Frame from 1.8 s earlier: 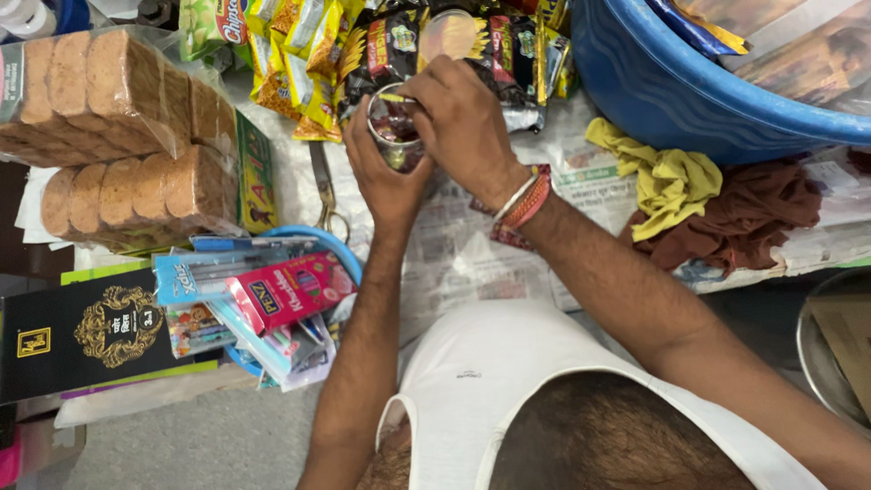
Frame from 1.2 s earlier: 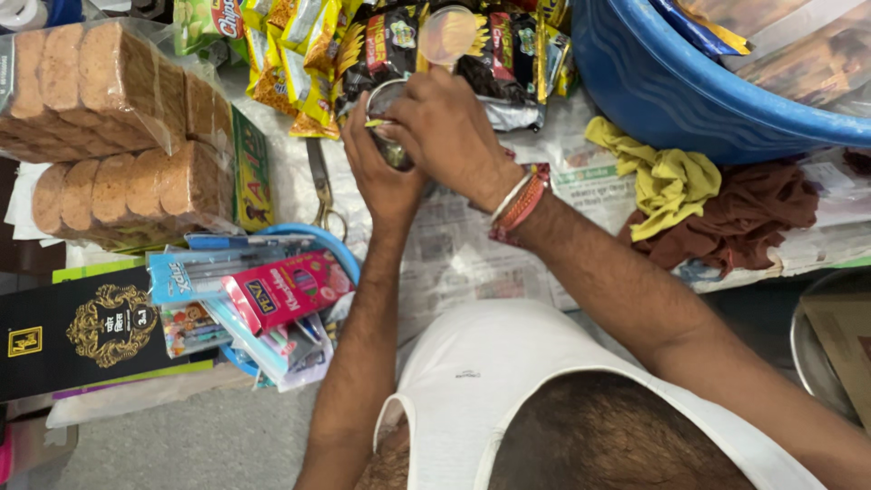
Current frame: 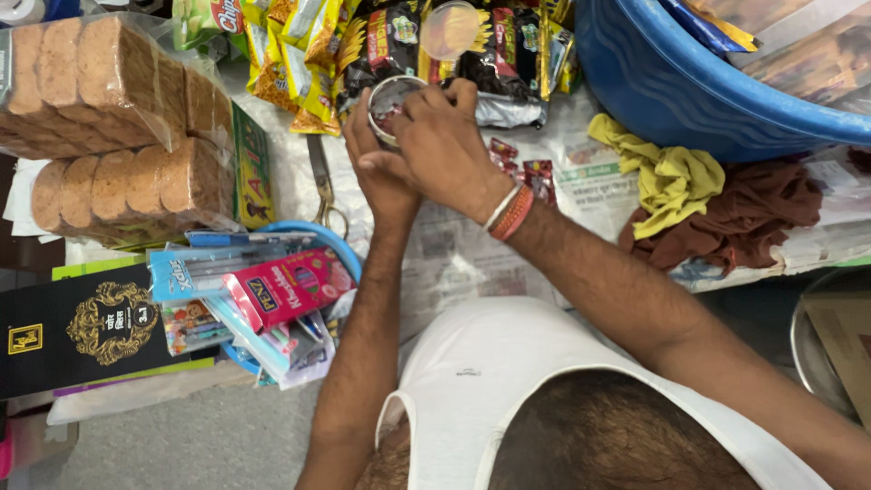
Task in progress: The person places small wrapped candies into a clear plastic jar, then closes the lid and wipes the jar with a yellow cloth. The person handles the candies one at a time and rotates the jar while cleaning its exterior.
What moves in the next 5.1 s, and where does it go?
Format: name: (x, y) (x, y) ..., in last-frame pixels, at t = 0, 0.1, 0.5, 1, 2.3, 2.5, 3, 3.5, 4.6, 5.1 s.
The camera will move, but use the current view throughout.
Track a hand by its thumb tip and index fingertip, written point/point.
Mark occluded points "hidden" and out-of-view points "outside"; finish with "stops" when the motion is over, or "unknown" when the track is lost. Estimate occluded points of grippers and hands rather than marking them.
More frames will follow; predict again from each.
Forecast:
clear plastic jar: (395, 120) (393, 118) (411, 126) (412, 122) (403, 125) (400, 126) (386, 130) (381, 132) (396, 124) (401, 126)
dark red candy packet: (502, 151) (502, 151) (502, 151) (502, 151) (504, 118) (528, 77) (471, 84) (460, 94) hidden hidden
left hand: (412, 126)/(363, 92) (417, 129)/(365, 91) (444, 140)/(367, 91) (444, 139)/(369, 89) (434, 140)/(360, 95) (430, 141)/(353, 97) (424, 146)/(351, 103) (416, 145)/(350, 101) (429, 143)/(352, 98) (432, 141)/(354, 96)
right hand: (362, 161)/(400, 128) (369, 158)/(389, 123) (505, 109)/(508, 95) (513, 178)/(525, 149) (475, 136)/(487, 128) (486, 99)/(495, 89) (406, 92)/(403, 78) (418, 113)/(400, 91) (449, 109)/(451, 90) (503, 171)/(501, 145)

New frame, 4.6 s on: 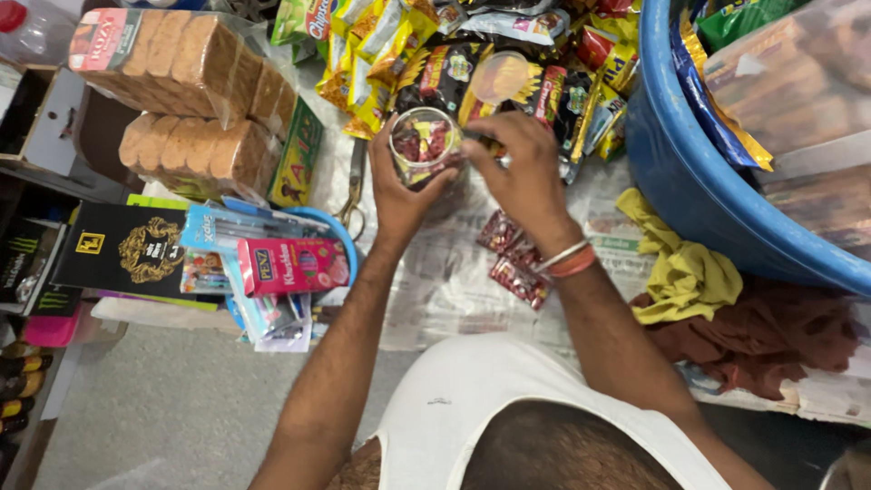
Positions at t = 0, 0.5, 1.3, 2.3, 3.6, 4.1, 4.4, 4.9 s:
dark red candy packet: (498, 230) (498, 230) (502, 233) (471, 132) (417, 136) hidden hidden hidden
left hand: (453, 173)/(393, 120) (456, 171)/(395, 118) (455, 172)/(396, 119) (455, 170)/(393, 117) (429, 159)/(389, 118) (454, 177)/(393, 124) stops
right hand: (465, 147)/(473, 131) (525, 216)/(530, 192) (507, 218)/(516, 208) (478, 112)/(485, 100) (378, 190)/(411, 153) (483, 185)/(500, 156) (523, 255)/(534, 219) (534, 263)/(543, 210)

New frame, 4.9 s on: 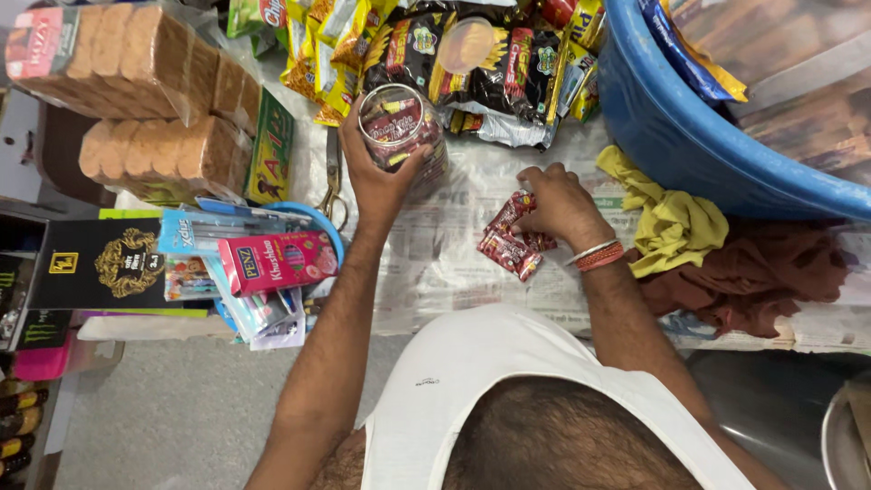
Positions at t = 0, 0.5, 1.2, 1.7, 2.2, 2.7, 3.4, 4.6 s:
clear plastic jar: (403, 133) (403, 134) (401, 129) (399, 133) (397, 136) (397, 137) (375, 133) (392, 131)
dark red candy packet: (516, 214) (507, 211) (491, 176) (482, 186) (501, 205) (442, 125) (360, 142) hidden
dark red candy packet: (531, 238) (531, 238) (497, 181) (469, 182) (484, 200) stops
left hand: (429, 150)/(360, 99) (428, 150)/(358, 98) (428, 150)/(360, 98) (427, 151)/(356, 101) (424, 154)/(355, 104) (425, 154)/(357, 104) (406, 145)/(354, 104) (426, 149)/(355, 102)
right hand: (520, 234)/(524, 180) (511, 207)/(521, 187) (507, 163)/(514, 159) (490, 161)/(489, 151) (522, 165)/(518, 122) (484, 108)/(477, 60) (390, 141)/(385, 111) (423, 147)/(438, 113)

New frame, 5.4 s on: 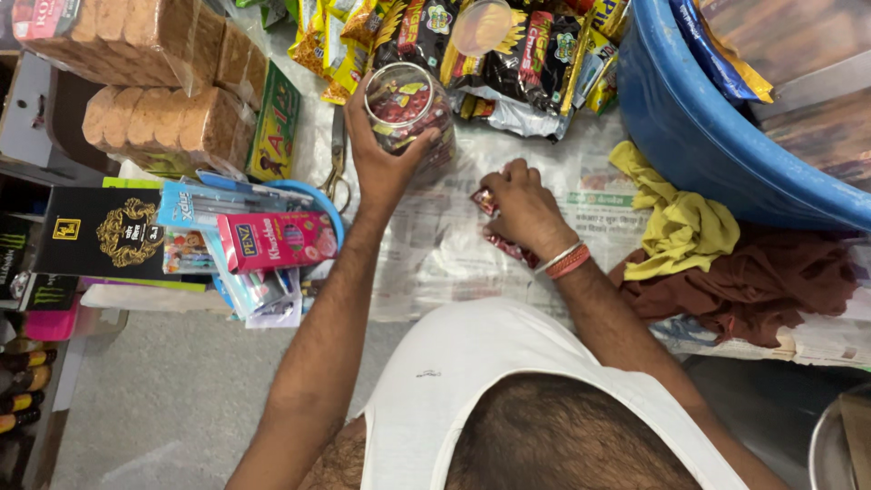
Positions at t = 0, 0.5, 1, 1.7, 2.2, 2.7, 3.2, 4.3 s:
clear plastic jar: (410, 114) (409, 116) (410, 118) (393, 113) (387, 110) (392, 105) (390, 104) (410, 117)
dark red candy packet: (486, 201) (491, 193) (494, 170) (443, 128) (409, 126) (409, 110) (408, 109) hidden
dark red candy packet: (509, 246) (509, 246) (509, 246) (509, 246) hidden hidden hidden (500, 208)
left hand: (435, 133)/(367, 76) (435, 132)/(369, 77) (437, 133)/(369, 79) (424, 124)/(366, 77) (409, 116)/(365, 78) (412, 117)/(366, 80) (402, 112)/(365, 78) (436, 133)/(369, 77)
right hand: (490, 234)/(485, 184) (487, 208)/(492, 181) (496, 171)/(496, 163) (416, 103)/(419, 87) (392, 127)/(396, 110) (376, 141)/(392, 119) (383, 148)/(393, 107) (500, 214)/(497, 199)

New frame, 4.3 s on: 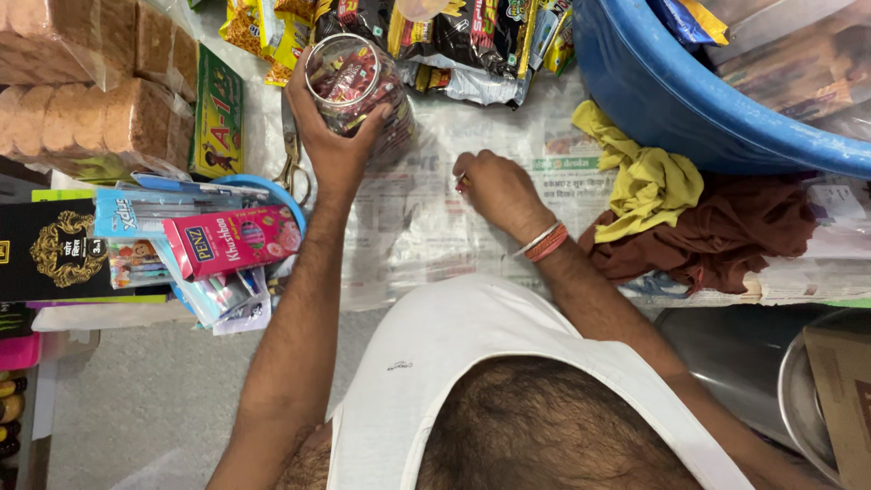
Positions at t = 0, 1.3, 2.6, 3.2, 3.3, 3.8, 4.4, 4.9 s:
clear plastic jar: (358, 94) (340, 89) (354, 94) (353, 95) (355, 93) (347, 94) (341, 100) (360, 108)
round translucent lid: (422, 7) (422, 7) outside (421, 9) (412, 25) outside (317, 72) (334, 85)
dark red candy packet: (463, 184) (338, 54) hidden hidden hidden hidden hidden hidden
left hand: (388, 109)/(307, 53) (381, 109)/(300, 53) (385, 108)/(299, 53) (384, 110)/(299, 56) (385, 110)/(300, 55) (384, 110)/(299, 57) (365, 106)/(305, 59) (388, 130)/(329, 66)
right hand: (466, 190)/(461, 175) (345, 29)/(350, 15) (423, 41)/(424, 2) (422, 54)/(438, 39) (420, 65)/(432, 48) (373, 58)/(330, 27) (324, 115)/(315, 32) (350, 139)/(332, 33)

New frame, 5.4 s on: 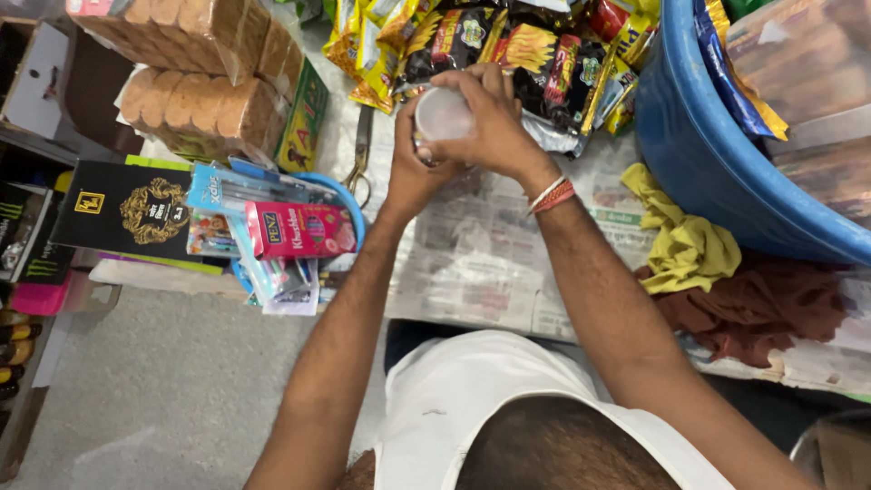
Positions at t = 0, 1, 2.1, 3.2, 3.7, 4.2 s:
clear plastic jar: (444, 133) (457, 145) (460, 149) (460, 148) (461, 150) (458, 142)
left hand: (466, 159)/(426, 96) (480, 178)/(458, 103) (473, 170)/(447, 90) (473, 172)/(451, 90) (470, 164)/(451, 90) (472, 174)/(451, 90)
right hand: (426, 157)/(437, 82) (447, 153)/(444, 103) (476, 153)/(425, 110) (454, 157)/(433, 95) (460, 152)/(428, 99) (437, 153)/(446, 67)

